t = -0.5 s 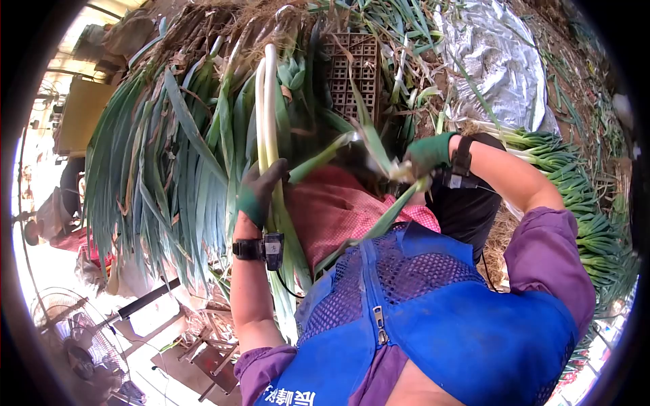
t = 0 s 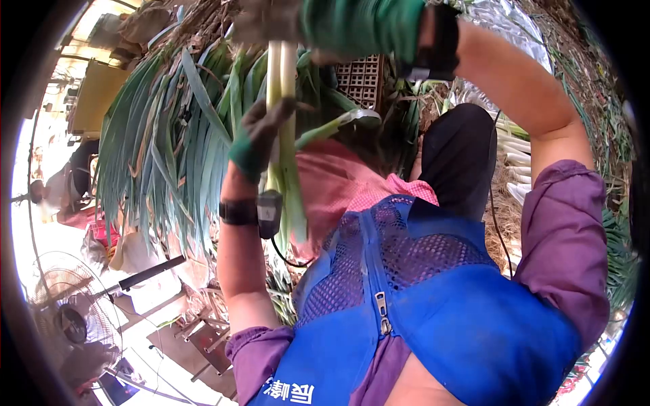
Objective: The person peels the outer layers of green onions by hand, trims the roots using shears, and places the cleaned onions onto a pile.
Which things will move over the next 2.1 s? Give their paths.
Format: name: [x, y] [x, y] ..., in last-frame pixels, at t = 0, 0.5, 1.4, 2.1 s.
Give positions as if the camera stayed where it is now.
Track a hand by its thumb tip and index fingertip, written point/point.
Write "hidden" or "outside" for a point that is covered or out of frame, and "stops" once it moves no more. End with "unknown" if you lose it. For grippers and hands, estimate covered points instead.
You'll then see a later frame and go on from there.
bunch of peeled green onions: [282, 147] [369, 120] hidden [571, 298]
left hand: [290, 100]/[297, 99] [314, 142]/[318, 117] unknown
right hand: [305, 33]/[297, 22] outside unknown

